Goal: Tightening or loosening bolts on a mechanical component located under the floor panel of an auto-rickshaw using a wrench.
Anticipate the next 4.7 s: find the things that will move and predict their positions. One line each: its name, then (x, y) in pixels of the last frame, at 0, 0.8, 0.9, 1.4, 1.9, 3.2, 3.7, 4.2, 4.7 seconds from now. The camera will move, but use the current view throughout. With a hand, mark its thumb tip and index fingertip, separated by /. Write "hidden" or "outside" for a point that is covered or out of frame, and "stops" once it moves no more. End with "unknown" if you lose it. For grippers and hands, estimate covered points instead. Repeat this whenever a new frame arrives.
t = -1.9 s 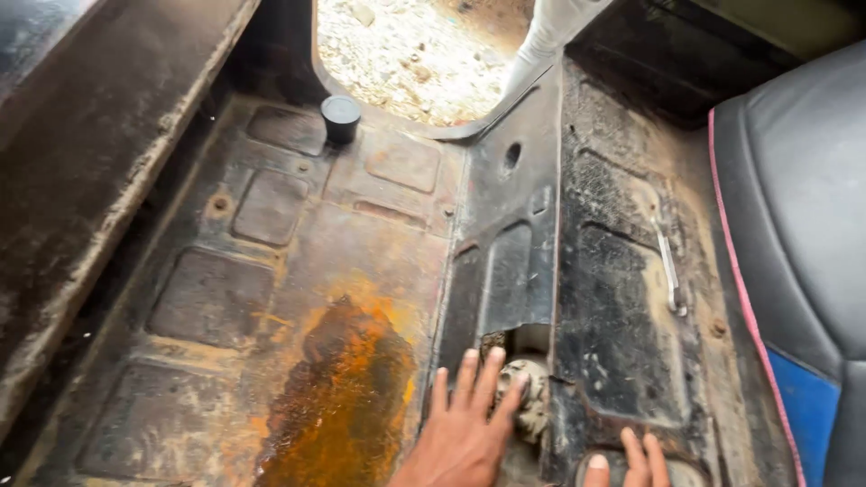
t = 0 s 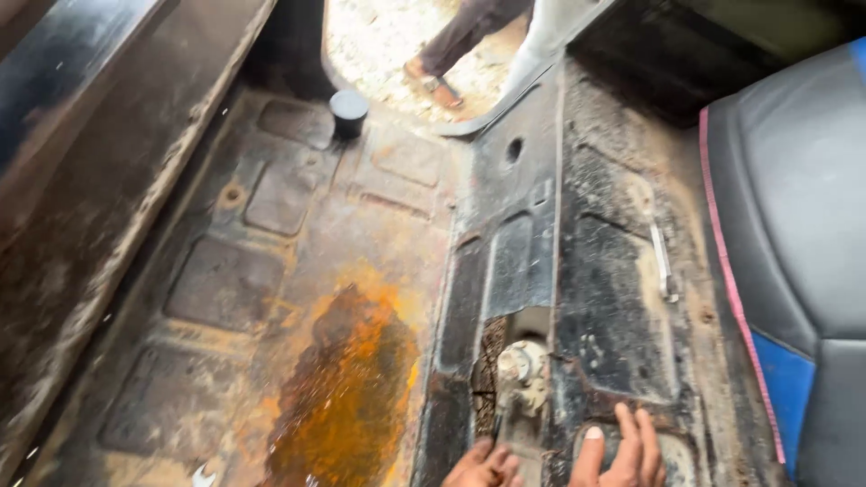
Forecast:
silver open-ended wrench: (662, 261) (662, 261) (662, 261) (663, 197) (564, 284) (402, 333) (457, 353) (471, 354) (450, 346)
left hand: (493, 464)/(489, 456) (575, 248)/(559, 220) (692, 216)/(690, 190) (723, 211)/(714, 212) (642, 322)/(630, 306) (416, 332)/(421, 346) (443, 343)/(449, 344) (463, 330)/(475, 336) (439, 317)/(429, 326)

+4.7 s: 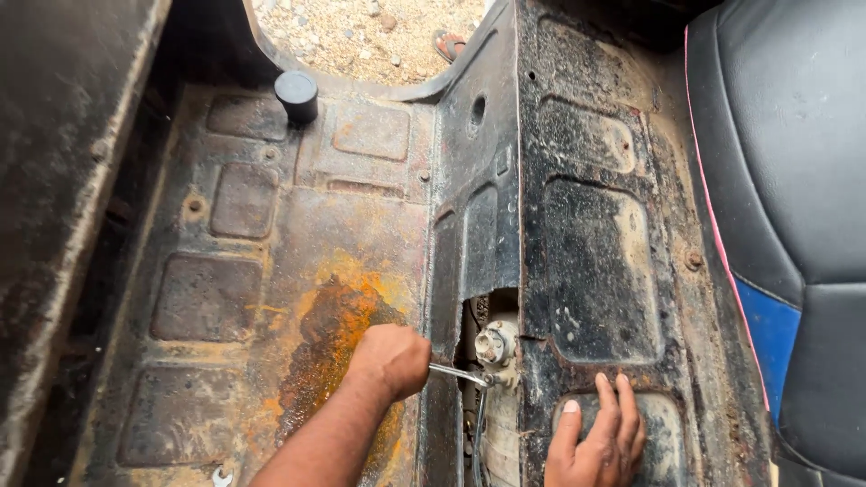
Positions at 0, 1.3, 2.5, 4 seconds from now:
silver open-ended wrench: (447, 369) (435, 410) hidden hidden
left hand: (412, 360)/(405, 371) (419, 438)/(423, 407) (485, 447)/(482, 451) (499, 400)/(472, 388)

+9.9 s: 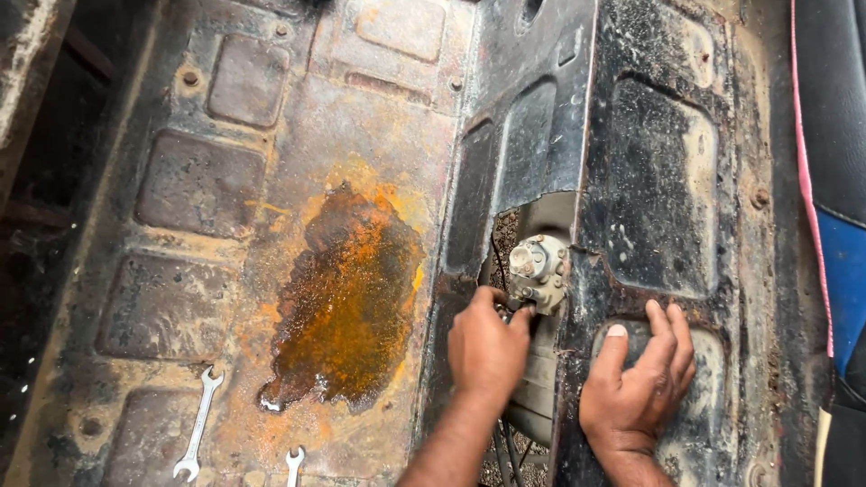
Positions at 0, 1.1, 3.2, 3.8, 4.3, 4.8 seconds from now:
left hand: (524, 309)/(503, 302) (420, 390)/(408, 383) outside (111, 183)/(88, 93) (52, 168)/outside (25, 194)/outside
right hand: (617, 331)/(654, 305) (616, 340)/(651, 315) outside/(738, 432) (554, 330)/(575, 323) unknown

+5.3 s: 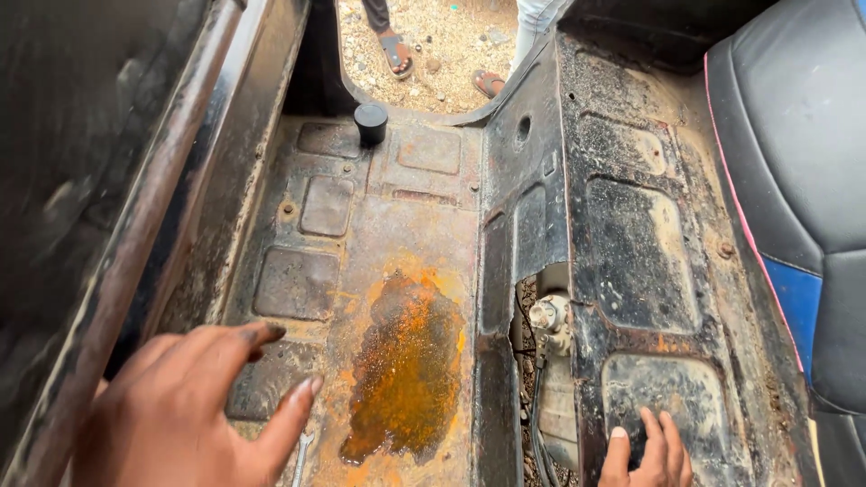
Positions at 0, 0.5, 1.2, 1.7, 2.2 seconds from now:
left hand: (300, 390)/(263, 335) (301, 378)/(278, 322) (326, 367)/(291, 323) (319, 360)/(282, 323) (333, 359)/(288, 317)
right hand: (623, 436)/(648, 416) (628, 454)/(655, 439) (630, 433)/(658, 415) (636, 433)/(658, 409) (639, 444)/(657, 413)

